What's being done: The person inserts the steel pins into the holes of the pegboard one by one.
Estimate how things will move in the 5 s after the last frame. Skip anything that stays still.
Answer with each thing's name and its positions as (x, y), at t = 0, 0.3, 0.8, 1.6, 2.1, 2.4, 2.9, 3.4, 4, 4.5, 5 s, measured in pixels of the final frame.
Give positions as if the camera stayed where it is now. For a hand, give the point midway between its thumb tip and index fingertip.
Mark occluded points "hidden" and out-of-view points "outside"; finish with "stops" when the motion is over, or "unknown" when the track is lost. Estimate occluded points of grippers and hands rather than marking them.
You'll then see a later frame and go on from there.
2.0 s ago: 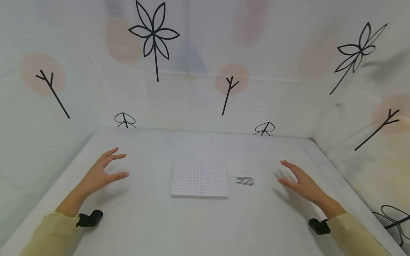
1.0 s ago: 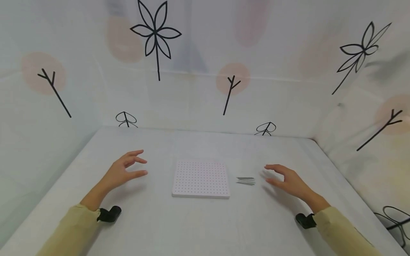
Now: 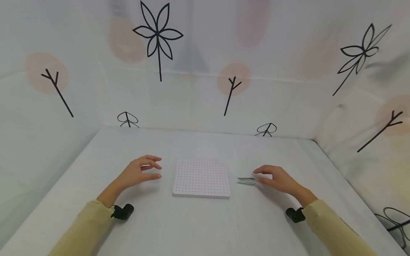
thin steel pin: (246, 178) (246, 178) (246, 178) (245, 178) (245, 178) (245, 178) (246, 177) (246, 172) (241, 173) (233, 174) (227, 173)
left hand: (166, 173) (171, 176) (179, 181) (181, 189) stops
right hand: (262, 178) (259, 178) (254, 179) (251, 179) (251, 180) (251, 180) (252, 179) (251, 173) (245, 173) (239, 173) (233, 172)

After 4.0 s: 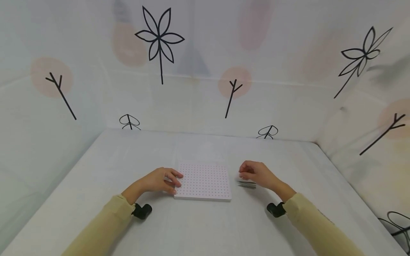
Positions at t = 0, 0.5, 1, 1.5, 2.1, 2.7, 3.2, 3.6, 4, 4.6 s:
thin steel pin: (242, 176) (234, 176) (228, 176) (221, 177) (213, 179) (208, 179) stops
right hand: (246, 176) (240, 175) (234, 174) (228, 176) (220, 179) (213, 179) (213, 180) (217, 181) (222, 181) (231, 182)

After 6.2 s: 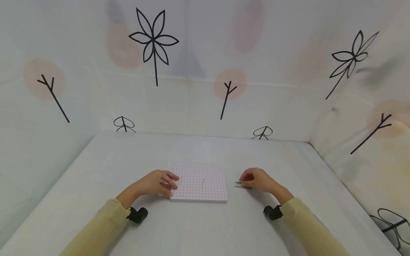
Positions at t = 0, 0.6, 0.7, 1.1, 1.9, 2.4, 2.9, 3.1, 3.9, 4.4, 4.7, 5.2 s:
thin steel pin: (243, 183) (243, 183) (243, 183) (244, 183) (242, 177) (235, 174) (229, 171) (226, 171) (216, 176) (209, 180) stops
right hand: (248, 184) (249, 185) (249, 185) (249, 185) (247, 175) (240, 172) (233, 172) (231, 173) (222, 175) (216, 179) (213, 181) (212, 179)

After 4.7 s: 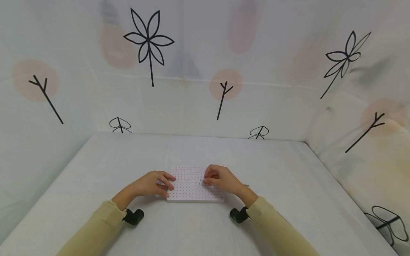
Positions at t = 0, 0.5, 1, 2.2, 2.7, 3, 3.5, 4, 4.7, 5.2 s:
thin steel pin: (240, 184) (240, 184) (240, 184) (240, 184) (240, 184) (240, 184) (240, 184) (239, 185) (239, 186) (237, 176)
right hand: (210, 181) (209, 180) (208, 182) (229, 183) (236, 184) (239, 185) (243, 185) (242, 187) (243, 187) (241, 180)

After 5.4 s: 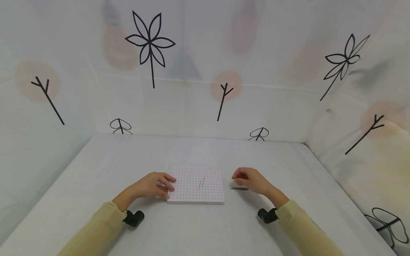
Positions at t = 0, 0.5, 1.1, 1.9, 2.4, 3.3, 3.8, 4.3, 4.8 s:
thin steel pin: (235, 178) (228, 177) (218, 178) (210, 180) (203, 183) (202, 185) stops
right hand: (240, 181) (233, 179) (224, 179) (215, 182) (209, 185) (209, 187) (219, 186) (226, 185) (232, 185)

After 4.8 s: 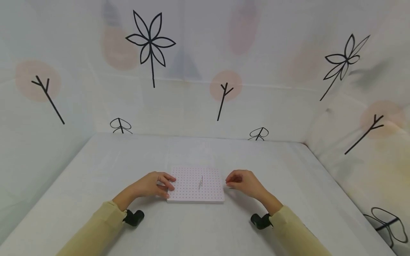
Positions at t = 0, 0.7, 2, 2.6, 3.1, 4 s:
thin steel pin: hidden (240, 188) (239, 187) (238, 182) (233, 180) (220, 180)
right hand: (232, 185) (242, 186) (244, 190) (242, 185) (237, 182) (226, 180)

